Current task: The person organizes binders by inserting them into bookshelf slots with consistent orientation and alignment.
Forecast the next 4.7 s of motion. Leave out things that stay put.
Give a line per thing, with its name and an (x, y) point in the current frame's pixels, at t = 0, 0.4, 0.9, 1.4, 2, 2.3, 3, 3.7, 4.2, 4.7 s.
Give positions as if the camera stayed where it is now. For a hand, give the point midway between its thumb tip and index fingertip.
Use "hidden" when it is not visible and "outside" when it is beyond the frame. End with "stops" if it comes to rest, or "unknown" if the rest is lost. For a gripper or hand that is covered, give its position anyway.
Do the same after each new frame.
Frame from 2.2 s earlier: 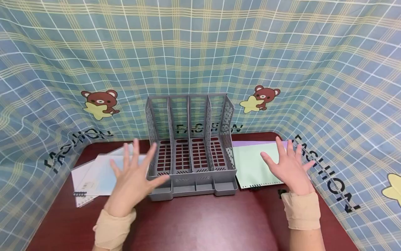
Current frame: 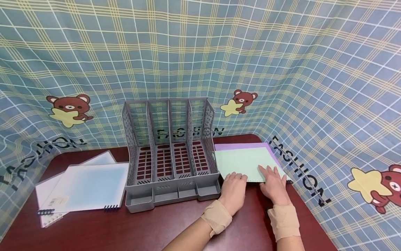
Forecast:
green binder notebook: (248, 163) (253, 163) (257, 131) (281, 114) (253, 110) (228, 116) (216, 127) (216, 133) stops
left hand: (245, 185) (251, 180) (239, 161) (178, 143) (122, 149) (120, 157) (130, 168) (130, 170) (130, 169) (135, 146)
right hand: (262, 176) (266, 171) (273, 153) (273, 139) (243, 133) (224, 137) (217, 146) (216, 150) (215, 153) (241, 147)

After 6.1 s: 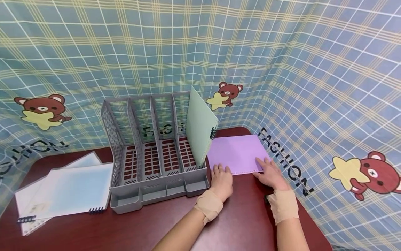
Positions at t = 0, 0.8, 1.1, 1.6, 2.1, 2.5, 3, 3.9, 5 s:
purple binder notebook: (238, 153) (238, 153) (239, 154) (244, 154) (246, 154) (246, 155) (253, 139) (285, 95) (199, 108)
left hand: (229, 177) (227, 176) (231, 174) (234, 168) (237, 168) (240, 167) (240, 157) (105, 147) (112, 163)
right hand: (256, 165) (260, 166) (258, 165) (263, 160) (262, 163) (265, 162) (280, 151) (251, 134) (200, 140)

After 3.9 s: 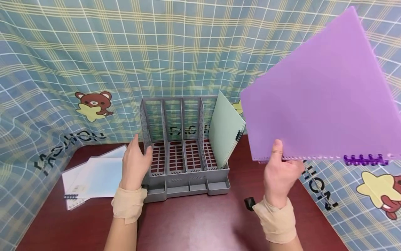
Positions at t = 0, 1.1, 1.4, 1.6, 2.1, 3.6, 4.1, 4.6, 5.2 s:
purple binder notebook: (320, 101) (230, 111) (222, 117) (219, 122) (215, 125) (207, 136) stops
left hand: (143, 140) (144, 156) (145, 158) (145, 159) (144, 160) (141, 153) (125, 152) (112, 169) (95, 188)
right hand: (280, 137) (227, 140) (222, 144) (220, 145) (219, 148) (223, 140) (213, 139) (127, 179) (109, 190)

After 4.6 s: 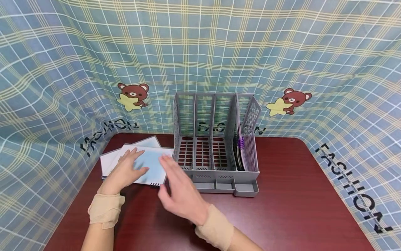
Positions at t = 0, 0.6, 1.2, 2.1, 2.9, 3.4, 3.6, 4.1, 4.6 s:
pale blue notebook with dark rings: (141, 165) (141, 165) (141, 165) (141, 155) (139, 154) (125, 139) (123, 134) (161, 108) (217, 107)
left hand: (145, 159) (128, 175) (127, 173) (128, 171) (119, 161) (118, 147) (111, 138) (109, 129) (161, 132)
right hand: (163, 172) (142, 179) (146, 177) (149, 170) (146, 167) (145, 155) (146, 149) (180, 136) (221, 135)

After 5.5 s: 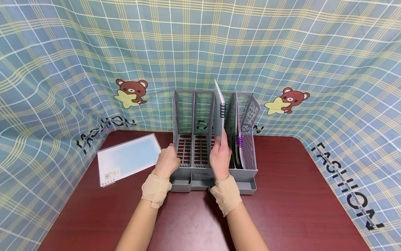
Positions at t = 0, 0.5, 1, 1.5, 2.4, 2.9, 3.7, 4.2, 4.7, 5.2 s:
pale blue notebook with dark rings: (219, 115) (214, 124) (215, 126) (212, 128) (224, 132) (224, 136) stops
left hand: (174, 150) (175, 150) (174, 150) (174, 150) (171, 146) (143, 145) (128, 167) (120, 172) (115, 175) (116, 175)
right hand: (221, 131) (216, 138) (217, 145) (213, 146) (221, 150) (176, 151) (140, 167) (140, 170) (143, 168) (144, 172)

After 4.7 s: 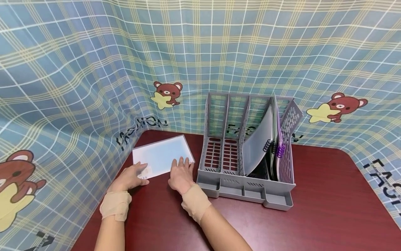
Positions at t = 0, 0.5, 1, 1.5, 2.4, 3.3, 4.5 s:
pale blue notebook with clear rings: (163, 156) (163, 156) (163, 156) (163, 154) (163, 153) (144, 137) (270, 113)
left hand: (147, 173) (148, 172) (147, 172) (148, 173) (148, 169) (123, 129) (198, 141)
right hand: (173, 168) (174, 172) (168, 169) (169, 168) (169, 168) (168, 148) (269, 138)

